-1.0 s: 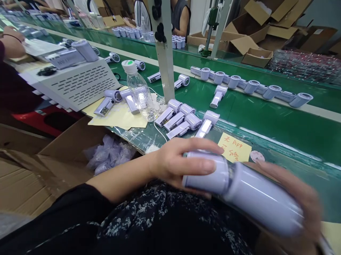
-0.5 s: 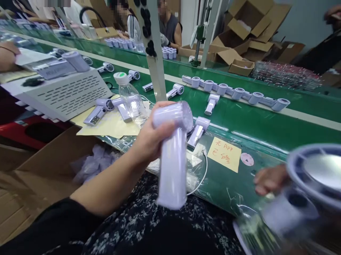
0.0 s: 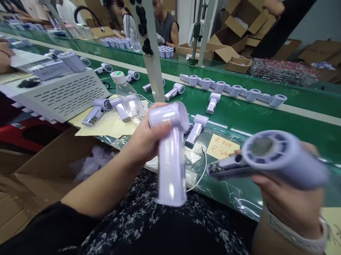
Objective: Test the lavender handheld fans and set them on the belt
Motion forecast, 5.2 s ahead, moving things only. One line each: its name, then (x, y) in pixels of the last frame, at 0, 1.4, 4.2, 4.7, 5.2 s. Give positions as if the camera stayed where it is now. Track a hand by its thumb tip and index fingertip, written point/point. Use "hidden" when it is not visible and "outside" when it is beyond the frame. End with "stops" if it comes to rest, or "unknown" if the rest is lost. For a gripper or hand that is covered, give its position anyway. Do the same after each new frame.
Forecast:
lavender handheld fan: hidden (220, 180) (236, 170) (257, 160) (251, 165)

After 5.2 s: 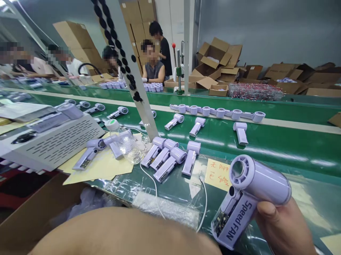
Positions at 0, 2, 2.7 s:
lavender handheld fan: (246, 197) (179, 195) (190, 191)
left hand: (199, 253)/(200, 214) (104, 160)/(102, 158) (179, 213)/(174, 211)
right hand: (257, 196)/(248, 164) (173, 201)/(183, 181) (186, 210)/(184, 184)

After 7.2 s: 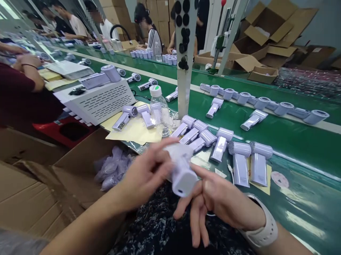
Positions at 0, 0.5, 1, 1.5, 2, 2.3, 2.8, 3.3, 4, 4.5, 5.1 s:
lavender handheld fan: (182, 170) (103, 154) hidden hidden hidden hidden hidden hidden hidden hidden hidden
lavender handheld fan: (254, 119) (256, 115) (251, 122) (242, 136) (234, 156) (227, 143) (218, 146) (199, 142) (215, 145) (265, 157) (254, 168)
lavender handheld fan: (215, 107) (215, 107) (214, 123) (214, 146) (201, 161) (189, 148) (188, 146) (179, 145) (187, 158) (201, 157) (216, 156)
small clear plastic bag: (178, 153) (102, 152) hidden hidden hidden hidden hidden hidden hidden hidden hidden
white charging cable: (206, 213) (206, 213) (206, 213) (206, 213) (206, 213) (211, 217) (211, 223) (209, 224) (208, 221) (219, 212) (219, 212)
left hand: (166, 160)/(170, 136) (93, 145)/(89, 141) (109, 143)/(113, 142) (208, 141)/(204, 139) (199, 158)/(210, 163) (182, 150)/(200, 151) (173, 139)/(198, 150) (161, 136)/(191, 149) (167, 157)/(199, 160) unknown
right hand: (196, 188)/(172, 171) (242, 106)/(241, 118) unknown

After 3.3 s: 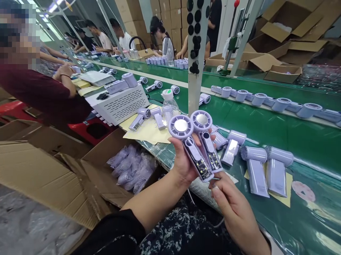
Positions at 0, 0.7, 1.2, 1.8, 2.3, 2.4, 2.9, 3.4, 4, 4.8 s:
lavender handheld fan: (206, 139) (219, 142) (276, 160) (265, 171) (268, 171) (266, 171) (264, 174) (261, 176) (273, 191) (287, 197)
lavender handheld fan: (189, 145) (196, 157) (210, 157) (226, 157) (223, 157) (223, 158) (223, 157) (221, 158) (231, 170) (231, 172)
white charging cable: (217, 225) (217, 221) (228, 215) stops
left hand: (172, 136)/(200, 149) (177, 155)/(208, 160) unknown
right hand: (215, 187)/(211, 199) (222, 177)/(217, 197) (243, 179)/(236, 163) (249, 183)/(244, 168) (254, 184)/(245, 172) (254, 185)/(246, 172) (254, 182)/(244, 174) (252, 181)/(241, 174) (276, 188)/(256, 177) (296, 189)/(276, 181)

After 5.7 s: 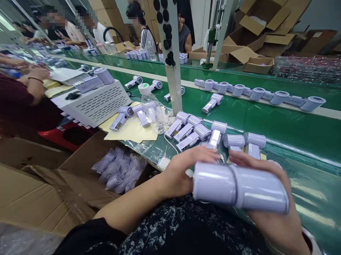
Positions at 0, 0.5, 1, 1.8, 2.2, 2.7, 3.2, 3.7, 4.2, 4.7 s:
lavender handheld fan: (261, 190) (302, 200) outside outside outside outside hidden hidden hidden hidden
lavender handheld fan: (214, 183) (205, 171) (194, 156) hidden hidden hidden hidden hidden hidden hidden
lavender handheld fan: (193, 137) (193, 137) (193, 137) (193, 137) (173, 137) (185, 132) (179, 136) (183, 139) (172, 139) (176, 136)
lavender handheld fan: (213, 103) (213, 103) (213, 103) (213, 103) (225, 99) (197, 131) (194, 137) (199, 133) (193, 131) (190, 127)
white charging cable: (207, 199) (207, 199) (207, 199) (207, 199) (207, 199) (207, 199) (201, 210) (200, 216) (197, 207) (207, 200)

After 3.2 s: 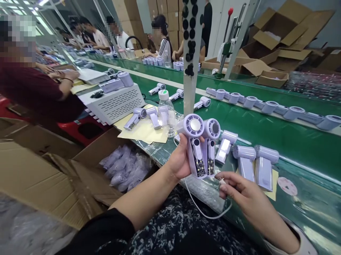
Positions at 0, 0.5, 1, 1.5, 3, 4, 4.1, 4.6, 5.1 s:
lavender handheld fan: (194, 142) (199, 145) (189, 143) (193, 141) (212, 151) (211, 149) (211, 149) (211, 150) (213, 152)
lavender handheld fan: (211, 144) (218, 142) (208, 137) (208, 133) (248, 166) (250, 168) (250, 169) (253, 170) (253, 172)
white charging cable: (212, 217) (213, 223) (208, 213) (218, 208) stops
left hand: (181, 132)/(202, 143) (186, 139)/(207, 151) (174, 136)/(198, 151) (193, 141)/(205, 144) (221, 166)/(216, 153) (220, 161)/(214, 153) (218, 163)/(216, 152) (221, 169)/(212, 154) (222, 171)/(212, 156)
right hand: (220, 181)/(216, 181) (213, 177)/(209, 192) (211, 174)/(211, 195) (235, 162)/(228, 159) (237, 178)/(229, 167) (242, 176)/(233, 170) (240, 175)/(232, 170) (243, 175)/(235, 171) (245, 175)/(237, 171)

